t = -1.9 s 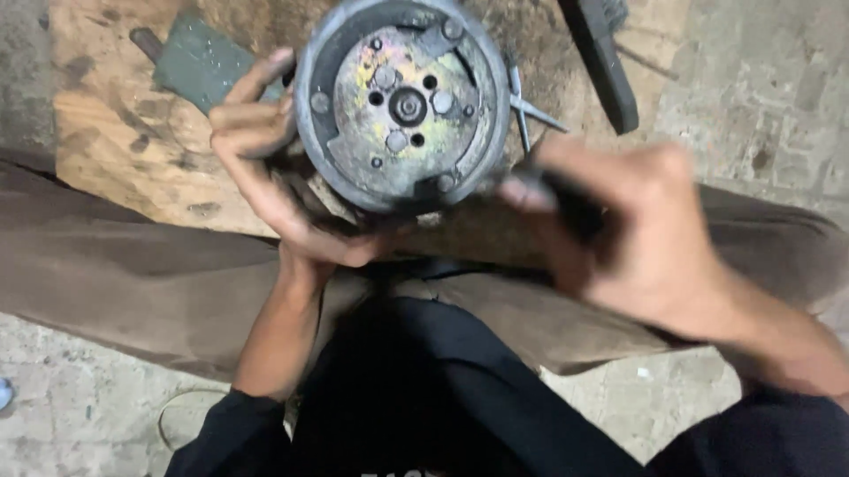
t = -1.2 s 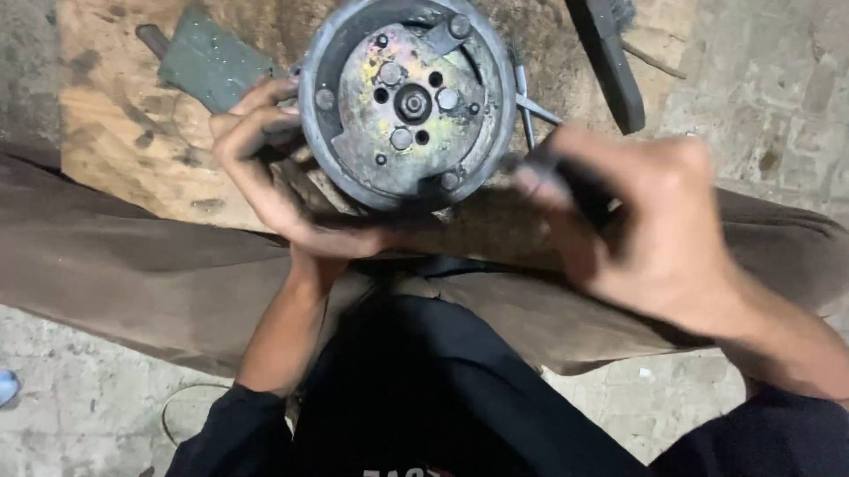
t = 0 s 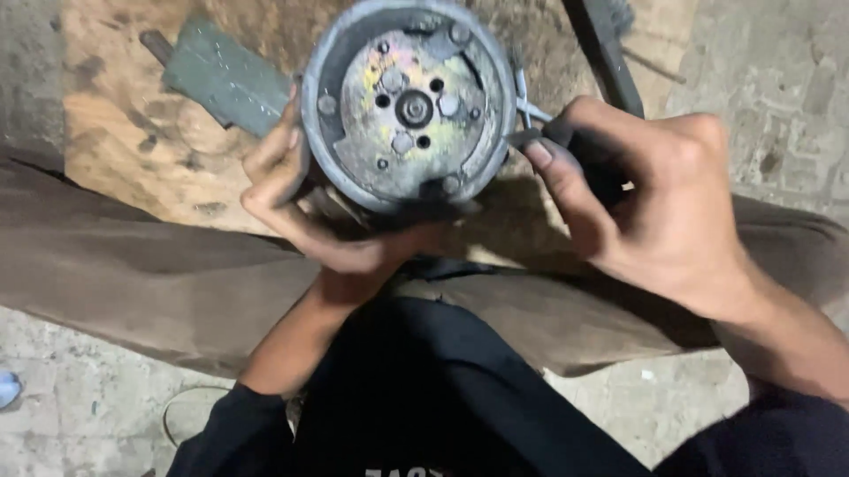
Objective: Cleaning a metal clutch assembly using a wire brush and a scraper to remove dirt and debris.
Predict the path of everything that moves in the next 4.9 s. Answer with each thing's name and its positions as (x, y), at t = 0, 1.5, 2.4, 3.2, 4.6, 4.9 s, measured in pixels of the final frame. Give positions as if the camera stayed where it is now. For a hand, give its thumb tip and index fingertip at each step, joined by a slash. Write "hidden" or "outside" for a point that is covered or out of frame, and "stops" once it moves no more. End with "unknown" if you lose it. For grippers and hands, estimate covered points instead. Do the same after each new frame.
dark flat metal scraper: (554, 140) (557, 152) (550, 179) (568, 147) (548, 183) (552, 173)
left hand: (464, 210)/(303, 154) (464, 208)/(293, 89) (467, 187)/(304, 145) (480, 192)/(325, 131) (480, 192)/(328, 128) (480, 169)/(324, 154)
right hand: (541, 155)/(556, 180) (541, 168)/(557, 197) (560, 201)/(532, 194) (548, 162)/(568, 191) (539, 204)/(552, 212) (545, 192)/(534, 196)

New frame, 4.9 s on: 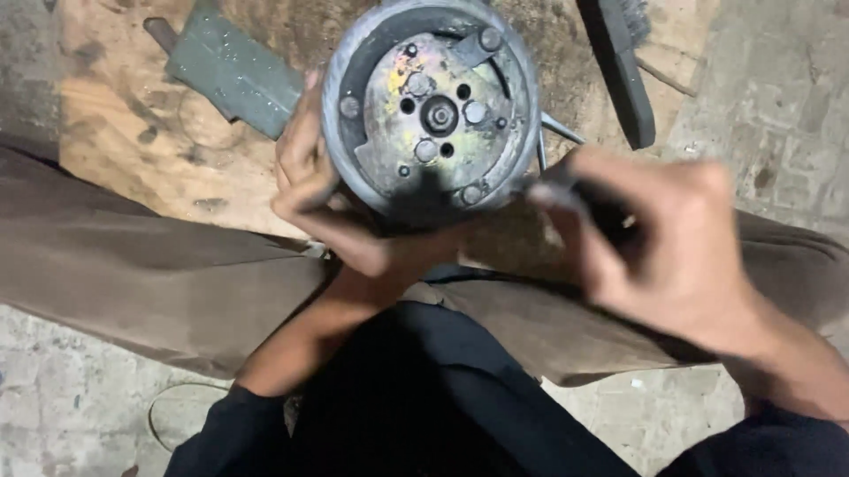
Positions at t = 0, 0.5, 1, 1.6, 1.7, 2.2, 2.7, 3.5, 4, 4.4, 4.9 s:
dark flat metal scraper: (564, 186) (573, 175) (578, 172) (576, 165) (586, 151) (587, 150) (574, 151) (599, 161) (576, 165) (584, 175) (602, 152)
left hand: (490, 178)/(340, 158) (494, 203)/(318, 95) (498, 189)/(332, 166) (343, 192)/(283, 84) (479, 215)/(322, 57) (462, 213)/(307, 99) (424, 169)/(265, 117) (487, 222)/(260, 96) (429, 217)/(340, 135) (452, 207)/(313, 170) (480, 233)/(298, 128)
right hand: (557, 204)/(544, 207) (563, 196)/(559, 196) (562, 190)/(562, 196) (557, 184)/(567, 201) (563, 170)/(580, 195) (560, 167)/(580, 198) (562, 162)/(577, 187) (586, 174)/(601, 192) (555, 183)/(561, 202) (554, 193)/(555, 203) (588, 161)/(597, 168)

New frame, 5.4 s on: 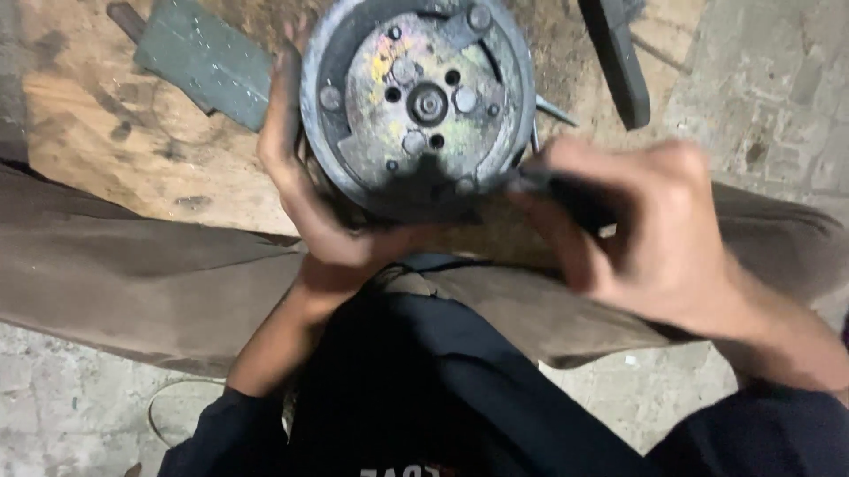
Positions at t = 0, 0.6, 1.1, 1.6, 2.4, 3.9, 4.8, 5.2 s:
dark flat metal scraper: (550, 183) (538, 187) (539, 183) (533, 171) (526, 184) (525, 169) (540, 147) (541, 134)
left hand: (469, 207)/(280, 74) (474, 209)/(286, 74) (457, 228)/(294, 64) (435, 82)/(483, 25) (437, 61)/(478, 54) (420, 71)/outside (397, 65)/outside (403, 61)/outside
right hand: (530, 202)/(522, 205) (544, 194)/(530, 205) (536, 200)/(540, 203) (523, 183)/(526, 178) (529, 185)/(524, 188) (525, 175)/(520, 188) (526, 160)/(546, 186) (510, 148)/(530, 187)

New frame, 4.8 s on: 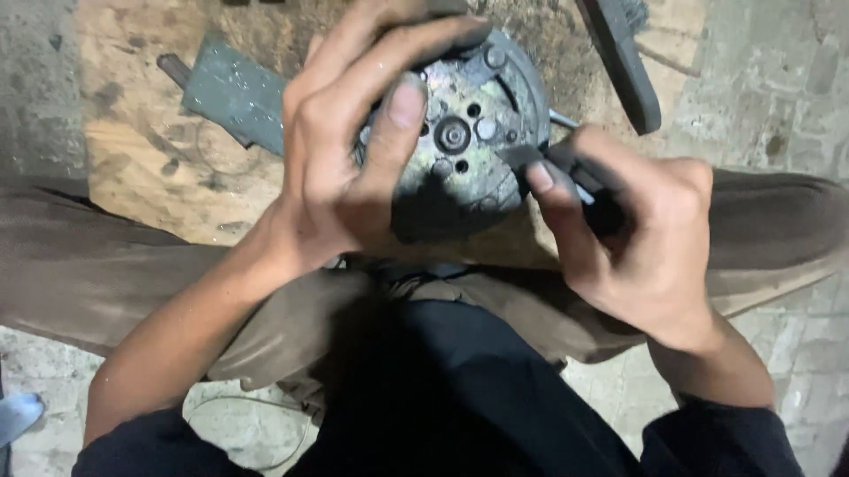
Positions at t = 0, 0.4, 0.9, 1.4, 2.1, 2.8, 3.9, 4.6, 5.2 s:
round metal clutch assembly: (451, 134) (452, 134) (451, 131) (451, 132) (435, 142) (440, 139) (433, 136) (443, 132) (446, 132)
dark flat metal scraper: (550, 160) (551, 148) (584, 140) (563, 78) (519, 81) (520, 83) (563, 14) (564, 13) (540, 36)
left hand: (420, 104)/(475, 32) (424, 100)/(476, 34) (424, 100)/(476, 29) (420, 105)/(476, 25) (391, 152)/(448, 36) (391, 141)/(445, 24) (406, 143)/(442, 31) (412, 139)/(450, 24) (419, 146)/(451, 24)
right hand: (539, 172)/(559, 196) (523, 162)/(544, 197) (566, 150)/(580, 180) (554, 83)/(582, 106) (539, 99)/(540, 96) (547, 97)/(547, 93) (525, 122)/(563, 16) (533, 75)/outside (564, 66)/(567, 21)

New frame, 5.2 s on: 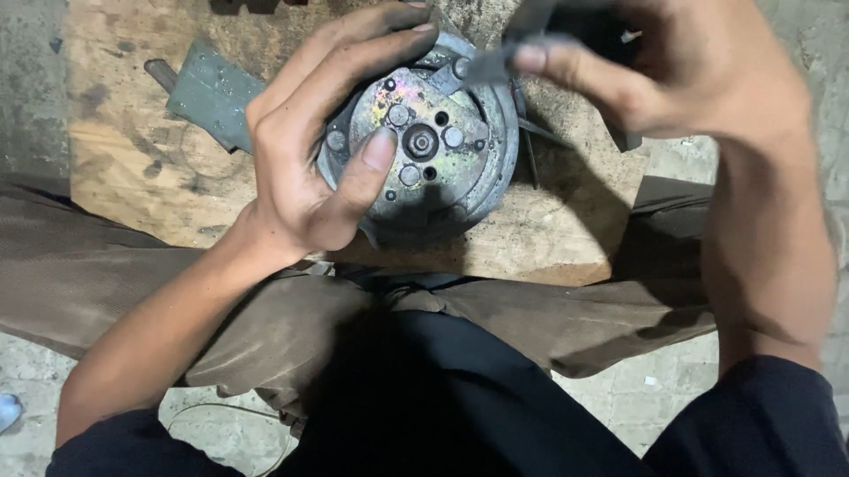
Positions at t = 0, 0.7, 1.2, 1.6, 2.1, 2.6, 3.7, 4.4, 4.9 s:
round metal clutch assembly: (419, 138) (415, 142) (409, 141) (401, 144) (398, 146) (401, 143) (403, 146) (403, 146) (410, 147)
dark flat metal scraper: (511, 56) (508, 71) outside (482, 71) (477, 83) (471, 77) (481, 83) (485, 85) (540, 1)
left hand: (394, 149)/(422, 42) (391, 148)/(418, 43) (380, 157)/(385, 28) (368, 156)/(384, 41) (370, 156)/(382, 45) (367, 156)/(380, 41) (367, 153)/(384, 42) (373, 160)/(386, 45) (381, 158)/(380, 38)
right hand: (535, 83)/(534, 42) (526, 90)/(534, 83) outside/(572, 32) (499, 80)/(512, 57) (491, 95)/(496, 43) (480, 98)/(495, 96) (483, 105)/(487, 94) (486, 111)/(497, 119) (539, 20)/outside

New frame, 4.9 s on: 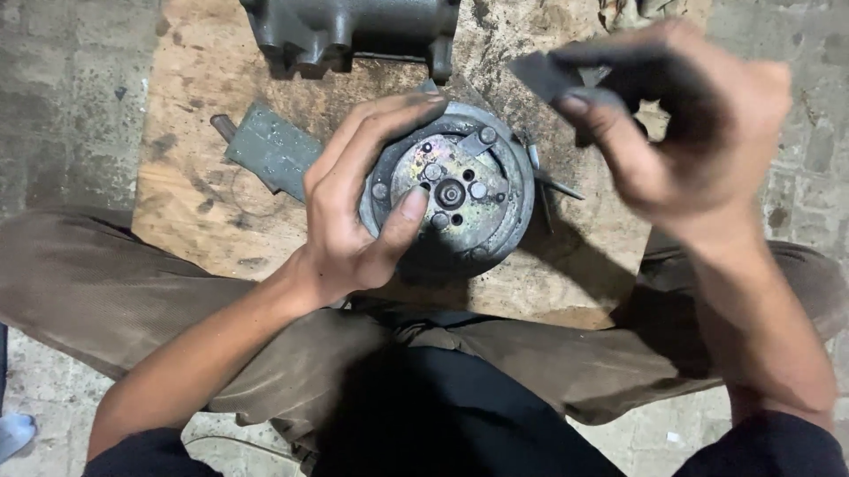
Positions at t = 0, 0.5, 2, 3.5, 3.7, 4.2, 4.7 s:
dark flat metal scraper: (557, 80) (459, 85) (444, 94) (488, 97) (481, 92) (506, 90) (497, 100)
left hand: (425, 197)/(428, 105) (399, 185)/(414, 120) (394, 184)/(378, 140) (402, 180)/(378, 137) (394, 182)/(374, 138) (406, 174)/(390, 131) (405, 176)/(389, 135)
right hand: (557, 94)/(568, 58) (480, 72)/(509, 30) (467, 87)/(452, 67) (497, 96)/(499, 90) (493, 91)/(490, 91) (553, 91)/(526, 86) (543, 94)/(513, 97)

